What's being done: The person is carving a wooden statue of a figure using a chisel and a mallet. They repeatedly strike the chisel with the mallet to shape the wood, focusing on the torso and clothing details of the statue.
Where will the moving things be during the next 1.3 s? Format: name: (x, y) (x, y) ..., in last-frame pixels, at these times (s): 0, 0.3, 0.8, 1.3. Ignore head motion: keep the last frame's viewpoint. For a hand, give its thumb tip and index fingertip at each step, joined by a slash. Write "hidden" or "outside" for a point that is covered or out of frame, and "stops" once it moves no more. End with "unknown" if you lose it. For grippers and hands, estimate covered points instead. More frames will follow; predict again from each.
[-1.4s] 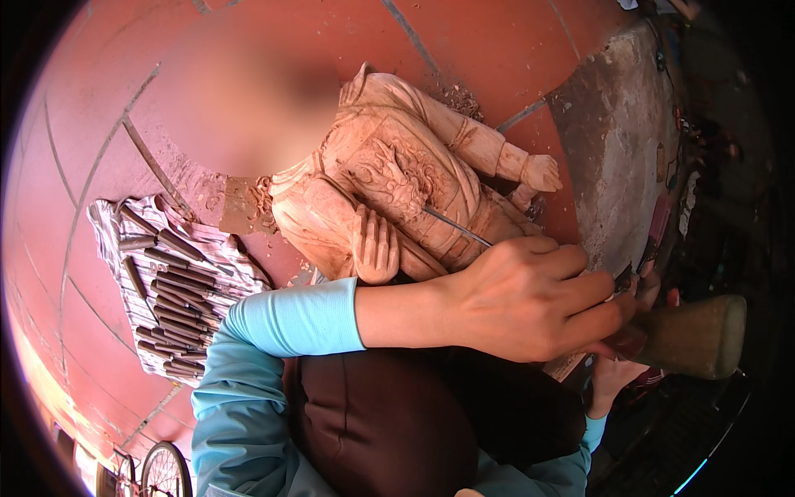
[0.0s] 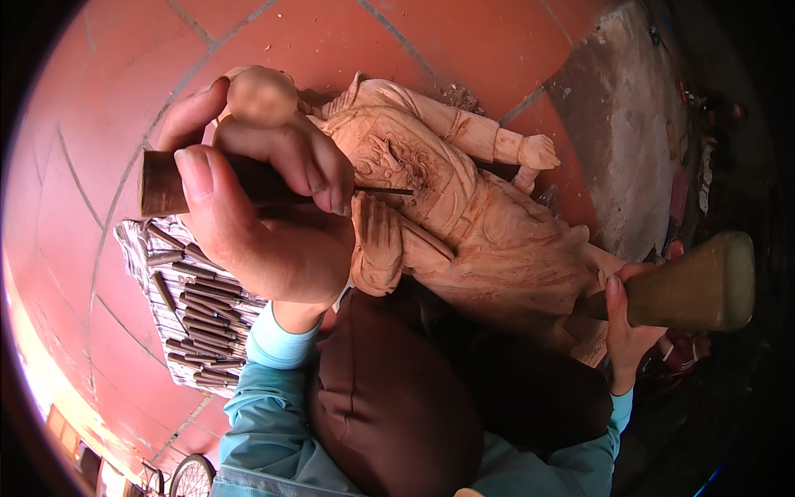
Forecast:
wooden-handled chisel: (267, 185) (284, 199) (303, 224) (304, 253)
left hand: (163, 173)/(211, 59) (184, 189)/(222, 91) (199, 234)/(244, 110) (257, 284)/(245, 123)
right hand: (612, 278)/(645, 246) (610, 282)/(622, 272) stops

